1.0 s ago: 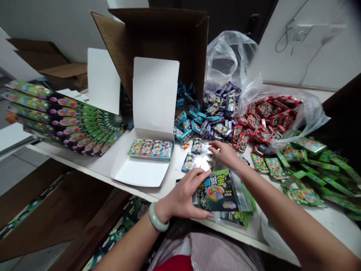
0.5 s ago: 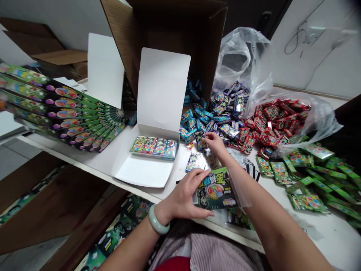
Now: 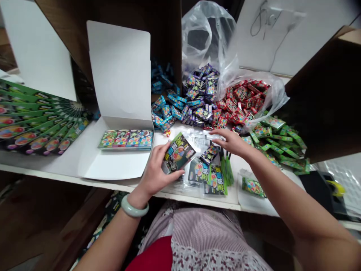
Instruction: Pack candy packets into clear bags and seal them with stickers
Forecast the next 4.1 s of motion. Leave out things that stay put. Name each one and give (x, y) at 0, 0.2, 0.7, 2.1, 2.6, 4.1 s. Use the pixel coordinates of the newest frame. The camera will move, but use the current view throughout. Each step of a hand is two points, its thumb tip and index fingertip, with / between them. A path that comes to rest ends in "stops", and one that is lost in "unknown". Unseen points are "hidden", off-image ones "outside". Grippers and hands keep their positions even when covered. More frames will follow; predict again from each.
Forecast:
clear bag with green and black printed card: (179, 154) (184, 155) (196, 165) (176, 163) (183, 160) (204, 170)
purple candy packet: (209, 154) (210, 155) (223, 164) hidden hidden hidden
blue candy packet: hidden hidden hidden (186, 125) (215, 154) (218, 157)
left hand: (183, 169)/(173, 142) (186, 171)/(177, 143) (193, 183)/(193, 151) (179, 186)/(170, 148) (186, 176)/(180, 147) (205, 179)/(200, 155)
right hand: (211, 142)/(208, 137) (207, 161)/(214, 147) (233, 178)/(216, 157) (188, 127)/(186, 127) (219, 151)/(218, 141) (220, 169)/(218, 158)

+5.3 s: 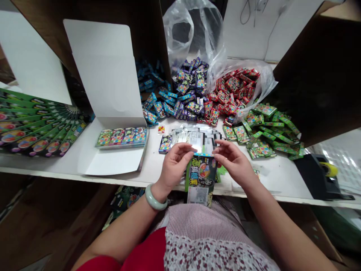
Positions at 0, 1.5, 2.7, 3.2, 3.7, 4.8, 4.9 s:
clear bag with green and black printed card: (201, 178) (201, 179) (203, 174) (207, 178) (200, 177) (111, 127) (113, 132)
small clear sticker: hidden hidden (266, 165) (234, 157) (200, 154) hidden hidden
left hand: (193, 153)/(193, 150) (195, 162)/(196, 159) (194, 155)/(192, 151) (200, 157)/(199, 155) (196, 156)/(195, 156) (104, 135)/(107, 124) (114, 137)/(121, 128)
right hand: (215, 156)/(215, 150) (214, 164)/(210, 160) (267, 164)/(267, 167) (236, 158)/(236, 160) (201, 152)/(206, 156) (197, 156)/(198, 158) (195, 161)/(195, 163)

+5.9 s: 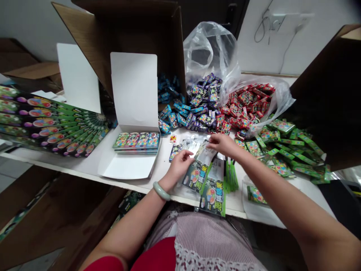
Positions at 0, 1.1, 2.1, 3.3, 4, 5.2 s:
clear bag with green and black printed card: (199, 170) (202, 160) (216, 198) (211, 198) (211, 194) (220, 192)
left hand: (193, 159)/(193, 155) (201, 156)/(202, 156) (207, 172)/(209, 174) (207, 174)/(206, 177) (203, 177)/(204, 173) (207, 168)/(206, 165)
right hand: (208, 146)/(210, 146) (208, 172)/(212, 169) (232, 186)/(227, 174) (224, 178)/(226, 184) (227, 182)/(224, 180) (288, 184)/(288, 189)

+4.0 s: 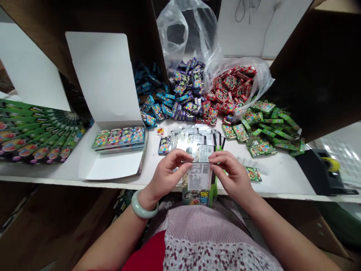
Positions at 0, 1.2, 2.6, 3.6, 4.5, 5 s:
clear bag with green and black printed card: (199, 179) (203, 176) (202, 176) (201, 156) (190, 149) (187, 150)
green candy packet: (229, 131) (229, 131) (229, 131) (227, 137) (212, 144) (212, 142)
left hand: (190, 165)/(191, 161) (195, 156)/(193, 153) (193, 154)/(192, 149) (190, 167)/(192, 145) (184, 164)/(185, 139) (183, 165)/(182, 138)
right hand: (215, 166)/(212, 164) (269, 160)/(270, 164) unknown

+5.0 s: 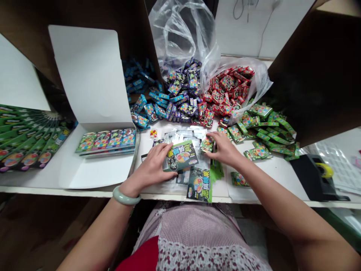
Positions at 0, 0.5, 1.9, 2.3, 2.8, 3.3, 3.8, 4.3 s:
clear bag with green and black printed card: (181, 156) (184, 158) (188, 159) (178, 155) (173, 152) (169, 154) (180, 155) (191, 162)
red candy packet: (209, 118) (209, 118) (209, 118) (208, 117) (209, 122) (220, 146) (225, 133) (214, 156)
left hand: (176, 172)/(175, 143) (178, 175)/(177, 145) (183, 177)/(184, 148) (172, 171)/(170, 145) (169, 167)/(165, 142) (168, 169)/(164, 144) (177, 171)/(174, 145) (183, 180)/(184, 151)
right hand: (207, 153)/(205, 135) (213, 160)/(203, 138) (203, 173)/(197, 148) (208, 122)/(208, 114) (212, 117)/(212, 113) (220, 136)/(213, 129) (226, 149)/(220, 123) (220, 166)/(203, 147)

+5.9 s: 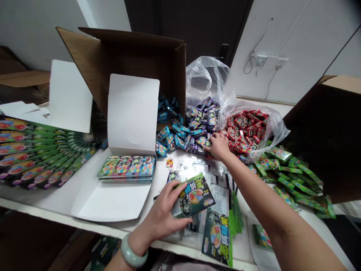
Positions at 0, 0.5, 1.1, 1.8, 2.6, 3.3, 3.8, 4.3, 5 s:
clear bag with green and black printed card: (195, 196) (195, 191) (199, 194) (200, 200) (205, 201) (183, 201) (182, 194) (191, 196) (206, 210)
purple candy packet: (204, 143) (222, 160) (232, 189) (231, 191) (225, 197) hidden hidden hidden hidden
blue candy packet: hidden hidden hidden hidden hidden (178, 139) (218, 176) (225, 195) (237, 212)
left hand: (190, 220)/(188, 184) (190, 212)/(188, 180) (194, 215)/(194, 184) (195, 221)/(196, 188) (198, 223)/(199, 188) (179, 236)/(174, 189) (180, 218)/(176, 186) (188, 216)/(186, 186) (196, 232)/(201, 197)
right hand: (203, 145)/(208, 142) (224, 162)/(225, 148) (233, 188)/(233, 171) (232, 192)/(232, 174) (226, 200)/(220, 192) (179, 144)/(179, 141) (225, 178)/(224, 172) (229, 202)/(226, 194) (248, 229)/(231, 200)

